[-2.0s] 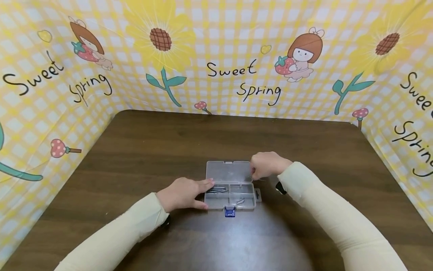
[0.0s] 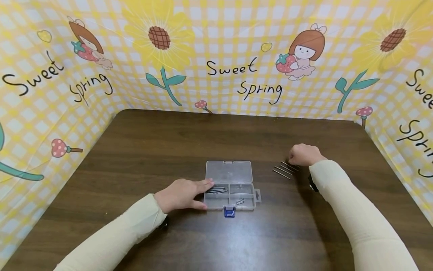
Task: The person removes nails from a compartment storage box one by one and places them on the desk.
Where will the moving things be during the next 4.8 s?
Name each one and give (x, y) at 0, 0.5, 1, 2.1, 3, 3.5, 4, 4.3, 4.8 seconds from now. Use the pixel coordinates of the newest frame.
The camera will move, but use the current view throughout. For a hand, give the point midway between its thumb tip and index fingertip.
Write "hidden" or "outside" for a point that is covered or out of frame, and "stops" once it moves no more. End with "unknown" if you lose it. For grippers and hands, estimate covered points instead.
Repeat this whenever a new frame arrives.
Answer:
silver metal nail: hidden hidden hidden hidden hidden hidden hidden (236, 186) (251, 178)
right hand: (287, 160) (287, 160) (287, 160) (275, 160) (233, 191) (234, 190) (234, 190) (236, 187) (251, 177)

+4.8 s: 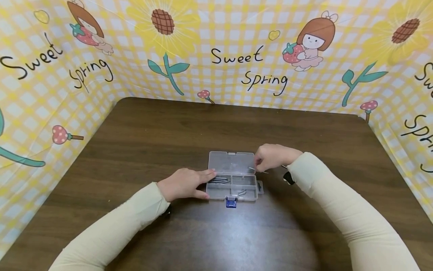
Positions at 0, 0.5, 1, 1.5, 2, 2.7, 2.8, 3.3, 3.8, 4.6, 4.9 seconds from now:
silver metal nail: (254, 169) (282, 155) (296, 152) stops
right hand: (253, 168) (277, 156) (292, 151) (291, 153) (276, 155) (220, 177) stops

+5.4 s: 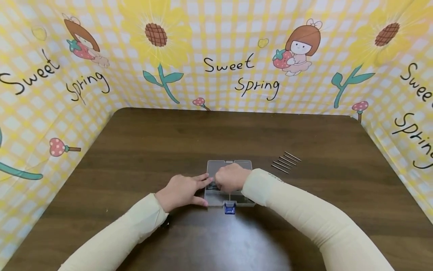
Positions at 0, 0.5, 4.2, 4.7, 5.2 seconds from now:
right hand: (216, 188) (211, 185) (295, 165) (252, 162) (222, 172)

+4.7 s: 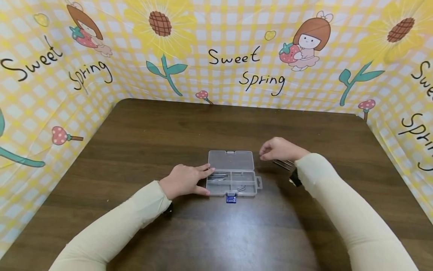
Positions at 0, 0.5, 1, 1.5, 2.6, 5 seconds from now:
right hand: (253, 158) (223, 166) (219, 175) (216, 175) (218, 174) (294, 162)

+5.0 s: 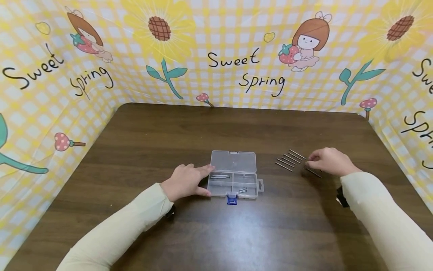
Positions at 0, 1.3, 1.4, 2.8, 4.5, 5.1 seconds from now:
right hand: (297, 163) (224, 178) stops

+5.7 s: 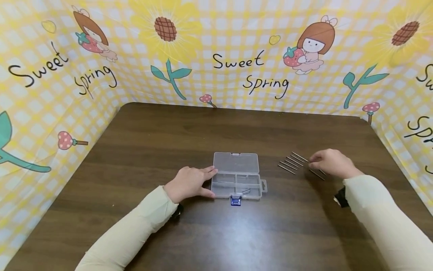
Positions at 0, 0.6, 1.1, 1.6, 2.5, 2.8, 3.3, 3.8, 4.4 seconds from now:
silver metal nail: hidden hidden hidden hidden (238, 173) (239, 175) (257, 175) (307, 164) (326, 163)
right hand: (300, 163) (229, 173) (224, 180) (224, 177) (233, 173) (236, 176) (256, 177) (298, 167) (320, 167)

